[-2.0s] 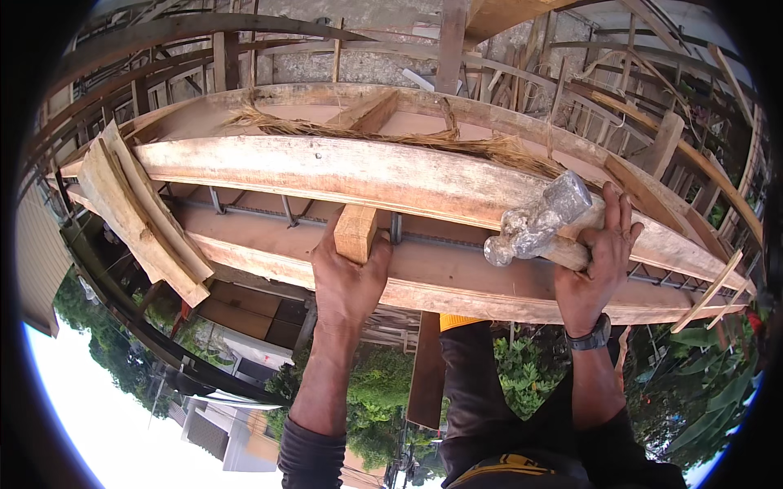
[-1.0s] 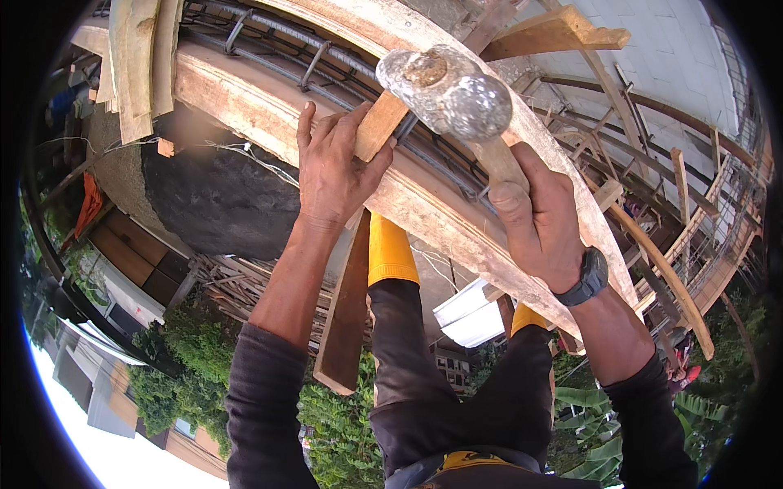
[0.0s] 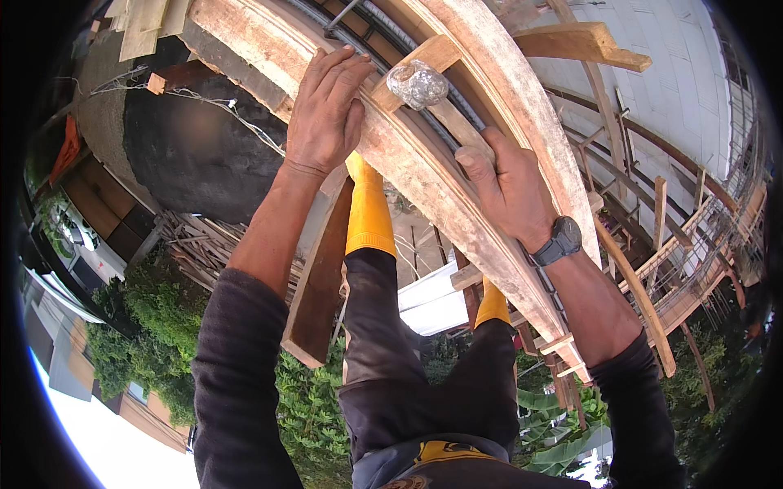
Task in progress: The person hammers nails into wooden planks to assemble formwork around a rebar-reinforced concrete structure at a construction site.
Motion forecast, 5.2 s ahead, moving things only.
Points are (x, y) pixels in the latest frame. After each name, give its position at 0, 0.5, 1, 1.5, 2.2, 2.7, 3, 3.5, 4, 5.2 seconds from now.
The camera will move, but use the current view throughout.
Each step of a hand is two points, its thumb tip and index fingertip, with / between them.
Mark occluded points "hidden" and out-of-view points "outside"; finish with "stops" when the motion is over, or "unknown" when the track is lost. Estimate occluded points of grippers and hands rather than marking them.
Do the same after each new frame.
hammer with wooden handle: (450, 117) (431, 102) (433, 115) (438, 86) (434, 107) (445, 92) (470, 91) (479, 114) (483, 89) (521, 156)
left hand: (348, 99)/(374, 64) (392, 113)/(375, 76) (384, 110)/(368, 75) (383, 106)/(365, 71) (384, 105)/(360, 78) (392, 105)/(377, 71) (396, 102)/(374, 75) (394, 101)/(374, 76) (389, 99)/(366, 76) outside/(135, 4)
right hand: (458, 156)/(474, 145) (446, 146)/(471, 140) (454, 159)/(472, 154) (445, 129)/(464, 135) (446, 151)/(461, 154) (454, 130)/(465, 140) (480, 132)/(480, 147) (488, 159)/(484, 165) (486, 128)/(495, 142) (517, 179)/(552, 142)

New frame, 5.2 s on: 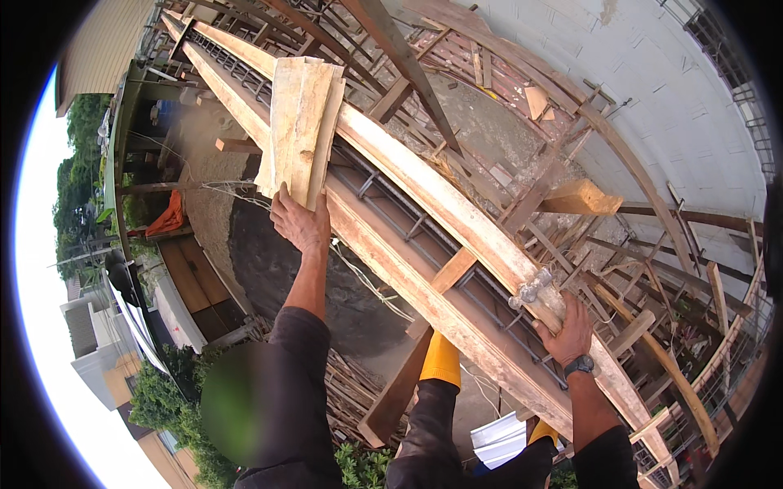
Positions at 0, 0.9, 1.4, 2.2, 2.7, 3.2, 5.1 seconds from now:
hammer with wooden handle: (542, 308) (546, 307) (547, 309) (541, 309) (520, 301) (541, 308) (569, 331)
thin pale tapered wooden slat: (296, 132) (429, 234) (435, 226) (446, 222) (434, 215) (443, 222) (436, 227)
stack of thin wooden slats: (308, 132) (308, 132) (308, 132) (308, 132) (308, 132) (308, 132) (259, 74)
left hand: (319, 193)/(284, 185) (379, 284)/(376, 287) (417, 268)/(398, 240) (421, 263)/(406, 237) (406, 254)/(385, 232) (415, 243)/(382, 217) (264, 108)/(245, 74)
right hand: (539, 325)/(565, 292) (541, 325)/(569, 295) (542, 324)/(571, 294) (537, 323)/(565, 294) (522, 320)/(550, 289) (539, 325)/(564, 294) (556, 344)/(585, 313)

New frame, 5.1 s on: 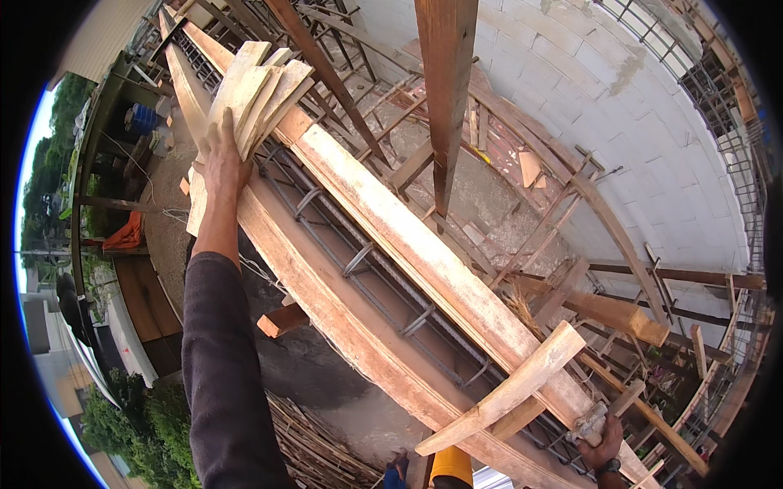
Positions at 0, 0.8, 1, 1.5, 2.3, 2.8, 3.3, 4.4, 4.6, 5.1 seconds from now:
hammer with wooden handle: (593, 432) (574, 425) (577, 428) (572, 424) (591, 419) stops
thin pale tapered wooden slat: (514, 391) (514, 391) (521, 373) (548, 436) (544, 419) (530, 419) (522, 414) stops
stack of thin wooden slats: (248, 112) (243, 134) stops
left hand: (249, 164)/(230, 108) (453, 388)/(426, 327) (484, 404)/(465, 371) (506, 458)/(497, 441) (510, 441)/(504, 425) (477, 459)/(454, 454) (461, 463)/(451, 455) outside outside outside
right hand: (581, 444)/(608, 415) (568, 438)/(598, 407) (571, 440)/(601, 410) (567, 440)/(581, 424) (583, 436)/(603, 417) (584, 435)/(606, 417) (584, 435)/(605, 419) (584, 433)/(603, 423) (586, 432)/(606, 419) (583, 430)/(603, 413)

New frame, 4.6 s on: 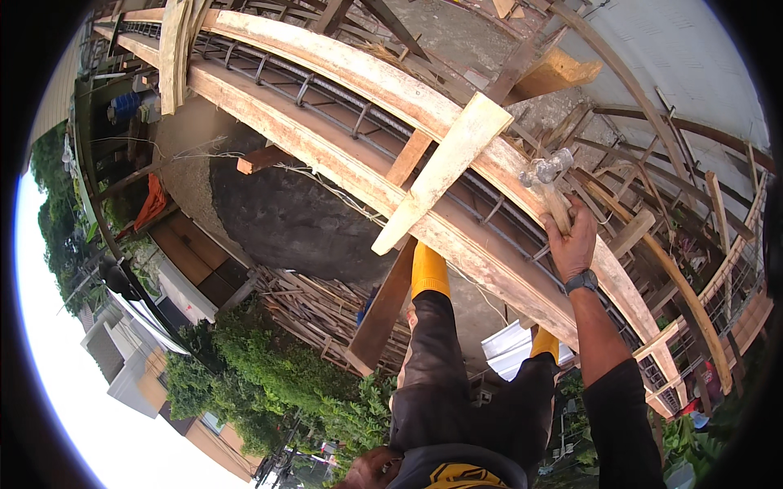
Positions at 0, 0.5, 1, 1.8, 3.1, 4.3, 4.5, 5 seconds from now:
hammer with wooden handle: (554, 199) (550, 199) (549, 196) (547, 199) (551, 187) (564, 183) (561, 204) (530, 172)
left hand: (392, 459)/(388, 455) (414, 413)/(410, 400) (394, 386)/(388, 374) (393, 365)/(393, 356) (463, 135)/(458, 131) (479, 161)/(453, 128) (470, 164)/(416, 121) (475, 162)/(429, 114)
right hand: (544, 217)/(569, 204) (543, 217)/(565, 197) (542, 215)/(566, 196) (538, 217)/(562, 202) (544, 219)/(555, 207) (558, 215)/(568, 207) (553, 236)/(562, 224) (529, 219)/(545, 208)

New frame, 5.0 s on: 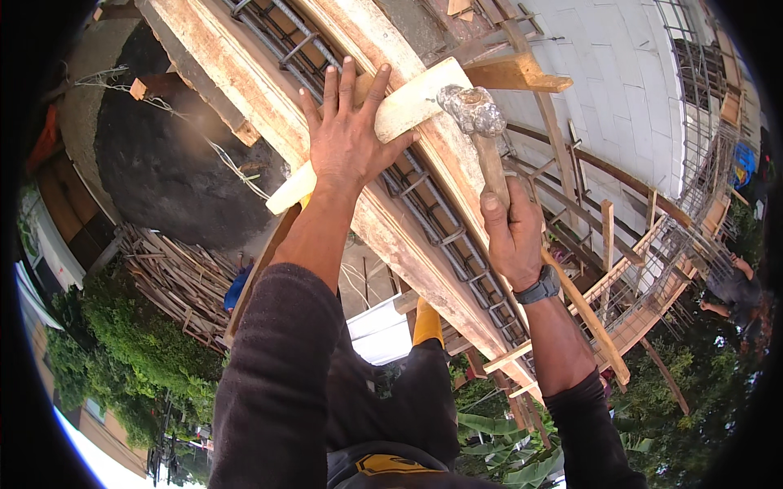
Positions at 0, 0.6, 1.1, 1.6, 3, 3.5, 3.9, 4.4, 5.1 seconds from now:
hammer with wooden handle: (488, 155) (486, 150) (525, 168) (479, 125) (508, 219) (543, 280) (515, 276) (407, 194) (404, 209)
thin pale tapered wooden slat: (373, 128) hidden hidden (364, 135) (350, 163) stops
right hand: (483, 201)/(490, 194) (483, 180)/(494, 179) (498, 178)/(502, 170) (503, 162)/(500, 165) (502, 244)/(507, 253) (538, 298)/(545, 311) (514, 306)/(521, 311) (433, 250)/(444, 243) (411, 272)/(433, 261)

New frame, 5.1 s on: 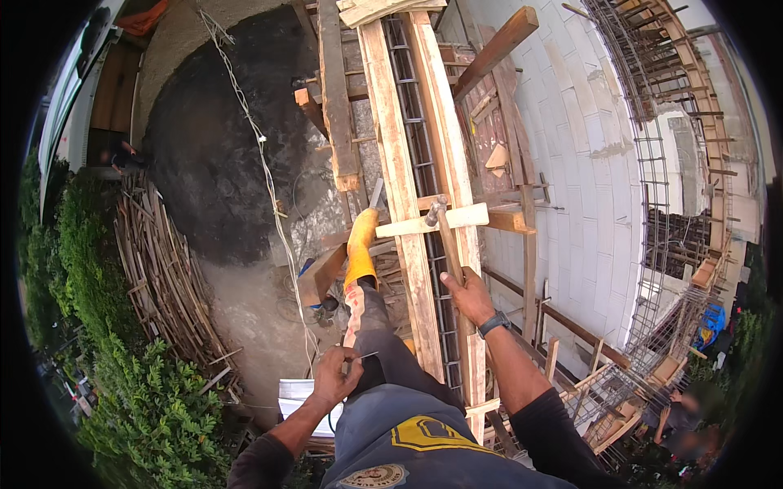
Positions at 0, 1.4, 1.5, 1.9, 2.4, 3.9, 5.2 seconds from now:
hammer with wooden handle: (449, 248) (465, 279) (456, 284) (440, 276) (436, 253) (436, 261) (422, 259)
left hand: (359, 360)/(355, 355) (400, 225)/(399, 222) (402, 222)/(401, 219) (407, 227)/(407, 222) (407, 231)/(407, 225) (383, 207)/(379, 222) (381, 209)/(378, 226)
right hand: (443, 273)/(449, 278) (443, 320)/(449, 316) (440, 326)/(445, 322) (434, 317)/(439, 316) (438, 292)/(443, 295) (440, 289)/(446, 292) (437, 287)/(440, 294)

